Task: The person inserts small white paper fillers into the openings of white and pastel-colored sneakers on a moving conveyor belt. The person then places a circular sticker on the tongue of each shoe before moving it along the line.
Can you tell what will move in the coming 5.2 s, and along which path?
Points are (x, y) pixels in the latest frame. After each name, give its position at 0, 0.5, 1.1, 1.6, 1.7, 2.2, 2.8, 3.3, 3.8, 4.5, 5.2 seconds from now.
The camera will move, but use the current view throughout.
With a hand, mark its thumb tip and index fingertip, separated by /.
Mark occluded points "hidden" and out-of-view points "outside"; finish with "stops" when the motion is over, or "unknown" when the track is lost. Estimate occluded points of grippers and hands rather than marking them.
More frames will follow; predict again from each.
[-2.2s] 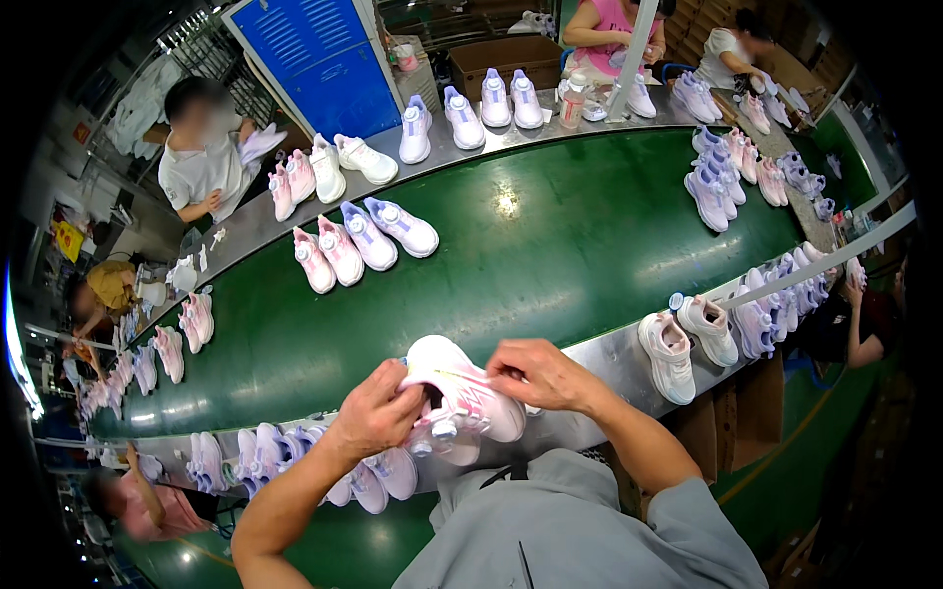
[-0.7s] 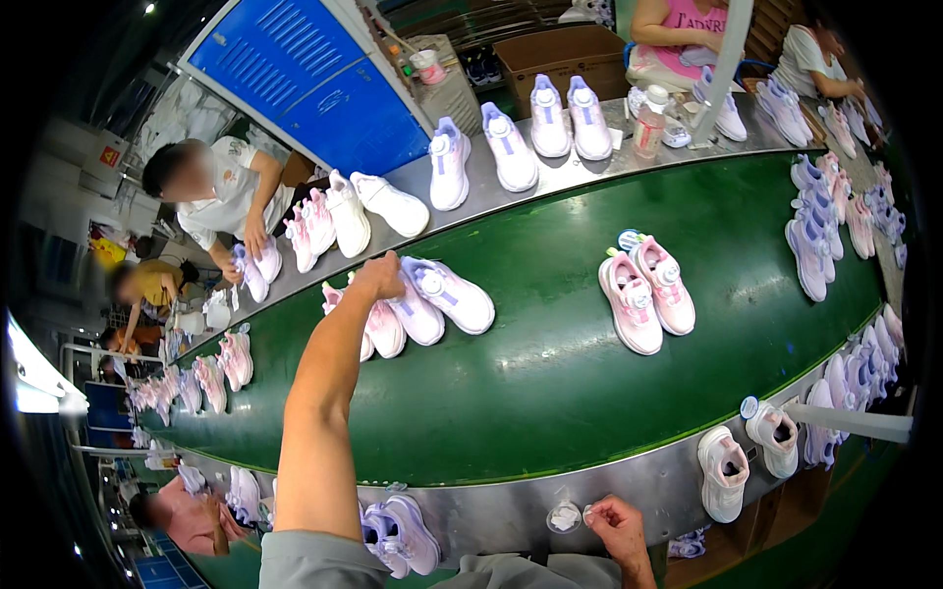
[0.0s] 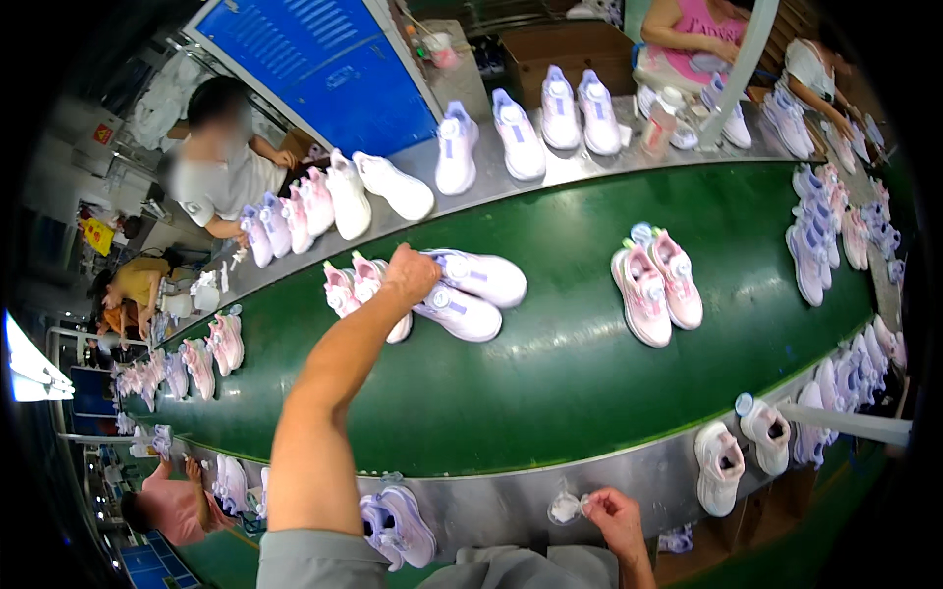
pair of lavender sneakers: (469, 292) (492, 329) (477, 441) (451, 519) (448, 528) (445, 544) (448, 565) (448, 585) (453, 559) (463, 546) (464, 508)
small white wad: (585, 502) (575, 506) (562, 511) (505, 532) (504, 535) (491, 546) (502, 544) (510, 526) (494, 566) (497, 545) (506, 546)
left hand: (420, 280)/(426, 277) (476, 355)/(464, 354) (466, 449)/(467, 443) (458, 517)/(457, 503) (458, 522)/(457, 509) (453, 533)/(455, 520) (454, 551)/(458, 537) (456, 561)/(463, 549) (464, 545)/(465, 529) (470, 534)/(471, 518) (482, 494)/(483, 491)
right hand: (585, 503)/(587, 501) (566, 512)/(566, 511) (564, 517)/(566, 514) (503, 539)/(505, 529) (503, 540)/(505, 530) (496, 551)/(498, 549) (503, 548)/(510, 544) (514, 533)/(521, 526) (500, 569)/(504, 568) (502, 549)/(507, 545) (516, 546)/(512, 552)

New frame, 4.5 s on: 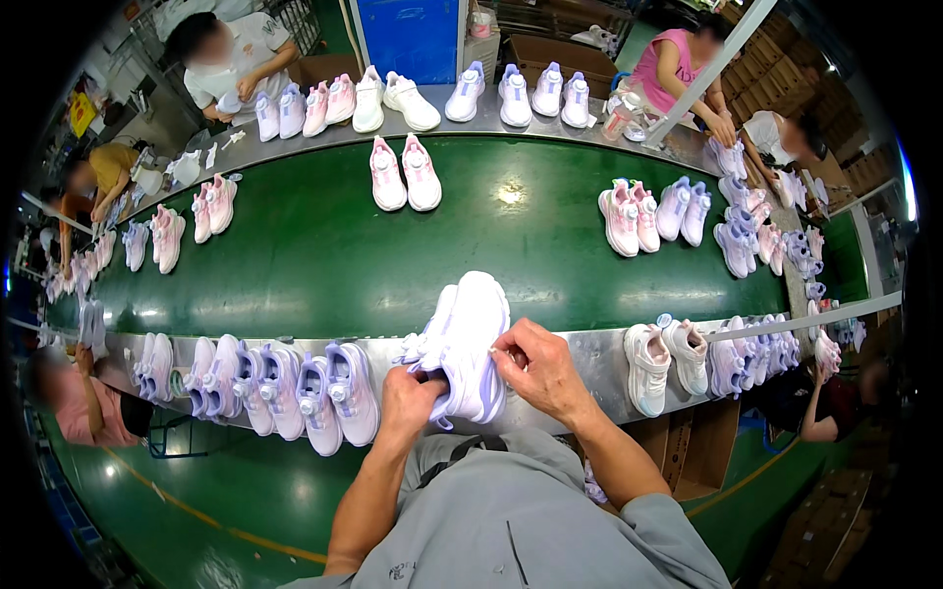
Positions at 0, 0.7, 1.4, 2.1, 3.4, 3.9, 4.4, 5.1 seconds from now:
pair of lavender sneakers: (463, 346) (462, 321) (462, 338) (451, 318) (455, 377) (480, 394) (464, 385) (440, 378)
small white wad: (492, 350) (487, 377) (489, 331) (535, 359) (481, 359) (483, 355) (485, 352) (517, 378)
left hand: (442, 382)/(440, 372) (452, 348)/(450, 351) (446, 371)/(442, 358) (410, 355)/(417, 342) (410, 407)/(409, 401) (424, 418)/(421, 410) (401, 410)/(407, 401) (384, 397)/(392, 390)
right hand: (496, 356)/(501, 350) (494, 380)/(495, 379) (490, 339)/(494, 332) (537, 367)/(540, 359) (488, 364)/(488, 354) (449, 331)/(450, 327) (497, 358)/(495, 350) (522, 383)/(523, 375)

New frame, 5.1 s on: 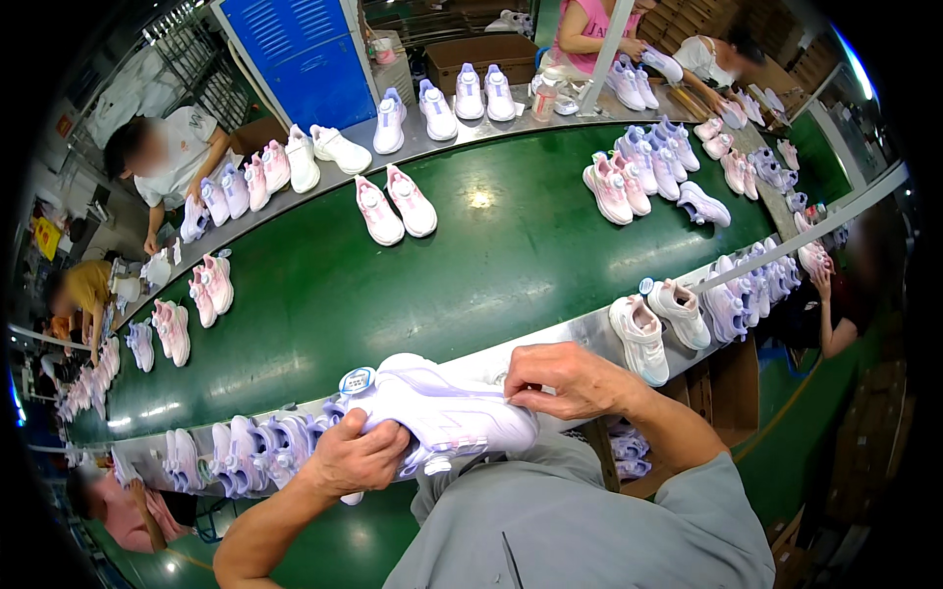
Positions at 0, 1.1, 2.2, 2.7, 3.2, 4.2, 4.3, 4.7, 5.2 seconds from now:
pair of lavender sneakers: (439, 412) (451, 426) (456, 345) (543, 224) (537, 208) stops
pair of pink sneakers: (395, 205) (395, 205) (395, 205) (395, 205) (395, 205) (441, 201) (442, 199) (415, 279) (404, 295)
small white wad: (505, 398) (461, 406) (547, 393) (545, 400) (532, 390) (512, 391) (514, 389) (511, 386) (491, 391)
left hand: (391, 443)/(396, 435) (408, 455)/(412, 443) (413, 363)/(414, 356) (517, 219)/(515, 218) (451, 178)/(455, 177) (401, 232)/(396, 219) (402, 233)/(397, 219) (387, 307)/(383, 302) (395, 317)/(388, 314)
right hand: (512, 401)/(510, 393) (471, 409)/(471, 400) (553, 397)/(554, 392) (549, 404)/(551, 402) (534, 394)/(536, 391) (513, 393)/(514, 392) (514, 393)/(515, 392) (514, 396)/(515, 392) (497, 404)/(497, 402)

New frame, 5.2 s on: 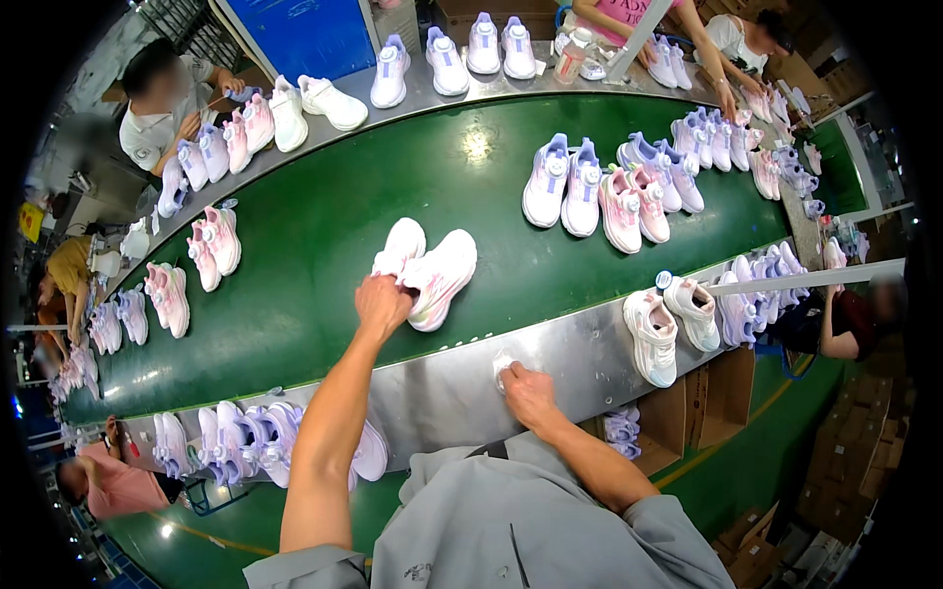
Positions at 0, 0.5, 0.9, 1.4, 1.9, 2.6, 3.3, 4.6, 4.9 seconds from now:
pair of pink sneakers: (423, 271) (411, 343) (413, 358) (417, 362) (417, 373) (424, 364) (421, 349) (415, 356) (410, 362)
small white wad: (504, 371) (482, 382) (455, 388) (458, 395) (467, 359) (456, 392) (455, 388) (445, 379) (439, 378)
left hand: (406, 287)/(397, 283) (406, 377)/(404, 355) (412, 400)/(408, 380) (412, 406)/(412, 385) (412, 412)/(412, 393) (416, 405)/(415, 385) (412, 384)/(408, 369) (406, 389)/(402, 380) (406, 398)/(401, 385)
right hand: (509, 384)/(509, 382) (487, 385)/(486, 381) (460, 397)/(461, 387) (466, 397)/(467, 393) (472, 364)/(478, 358) (464, 398)/(466, 396) (459, 394)/(463, 388) (450, 388)/(453, 383) (443, 385)/(445, 378)

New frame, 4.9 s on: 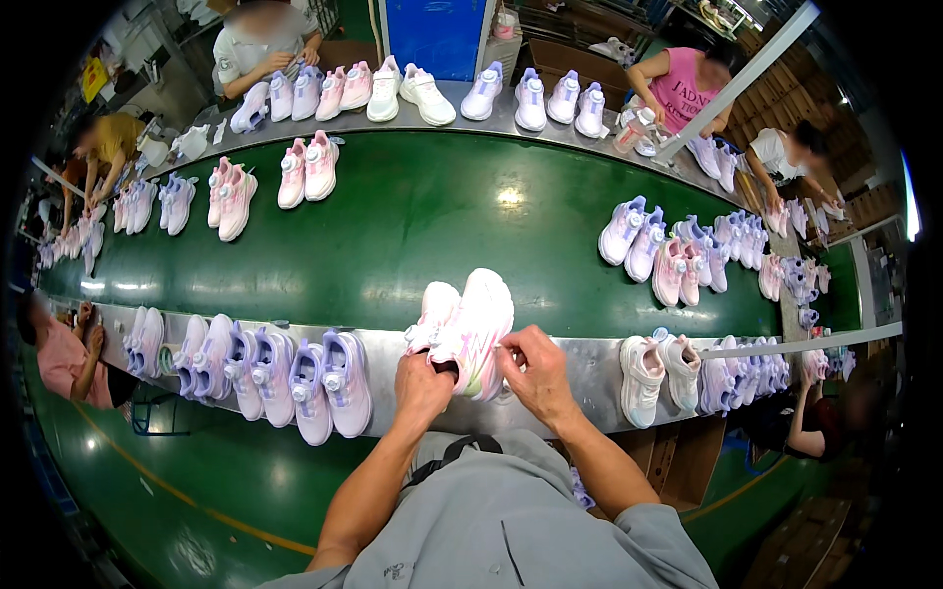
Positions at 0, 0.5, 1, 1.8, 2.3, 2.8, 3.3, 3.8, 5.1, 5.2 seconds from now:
pair of pink sneakers: (464, 331) (437, 334) (433, 386) (410, 382) (404, 379) (415, 401) (395, 391) (380, 386) (358, 371) (361, 370)
small white wad: (500, 343) (549, 305) (456, 358) (450, 379) (438, 368) (389, 337) (418, 356) (417, 399) (386, 371) (377, 362)
left hand: (448, 362)/(444, 352) (397, 359)/(399, 336) (381, 397)/(379, 384) (362, 400)/(370, 386) (356, 398)/(367, 385) (360, 406)/(366, 392) (343, 395)/(339, 389) (321, 383)/(326, 376) (311, 377)/(318, 364) (314, 377)/(322, 365)
right hand: (500, 351)/(505, 344) (549, 304)/(553, 306) (467, 366)/(462, 353) (460, 387)/(456, 375) (444, 375)/(443, 363) (400, 335)/(406, 337) (428, 363)/(427, 353) (424, 403)/(426, 394) (397, 374)/(396, 366) (384, 365)/(389, 359)

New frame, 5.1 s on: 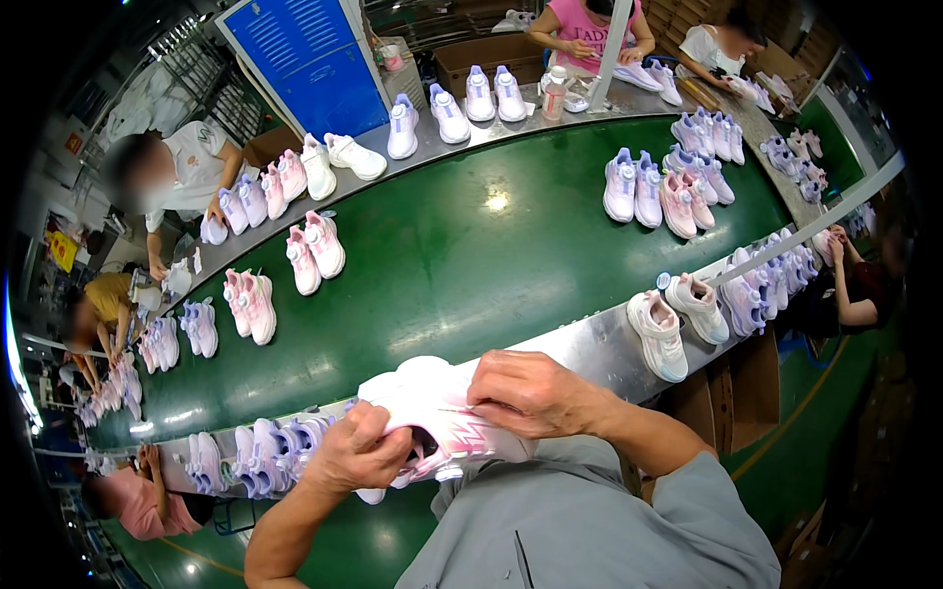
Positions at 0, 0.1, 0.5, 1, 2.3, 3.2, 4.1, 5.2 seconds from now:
pair of pink sneakers: (442, 418) (444, 417) (457, 398) (503, 278) (542, 206) stops
pair of pink sneakers: (315, 250) (315, 250) (315, 250) (315, 250) (325, 250) (393, 295) (426, 355) (415, 362)
small white wad: (470, 408) (459, 405) (451, 358) (563, 384) (543, 400) (534, 406) (473, 363) (453, 393)
left hand: (400, 440)/(404, 426) (402, 440)/(406, 426) (414, 416)/(413, 405) (478, 277)/(473, 274) (335, 265)/(325, 240) (379, 309)/(371, 304) (421, 391)/(417, 385) (418, 403)/(413, 391)
right hand: (480, 407)/(477, 401) (466, 404)/(469, 397) (460, 361)/(459, 352) (562, 387)/(564, 386) (539, 404)/(543, 404) (531, 406)/(536, 404) (473, 372)/(476, 367) (458, 392)/(456, 384)

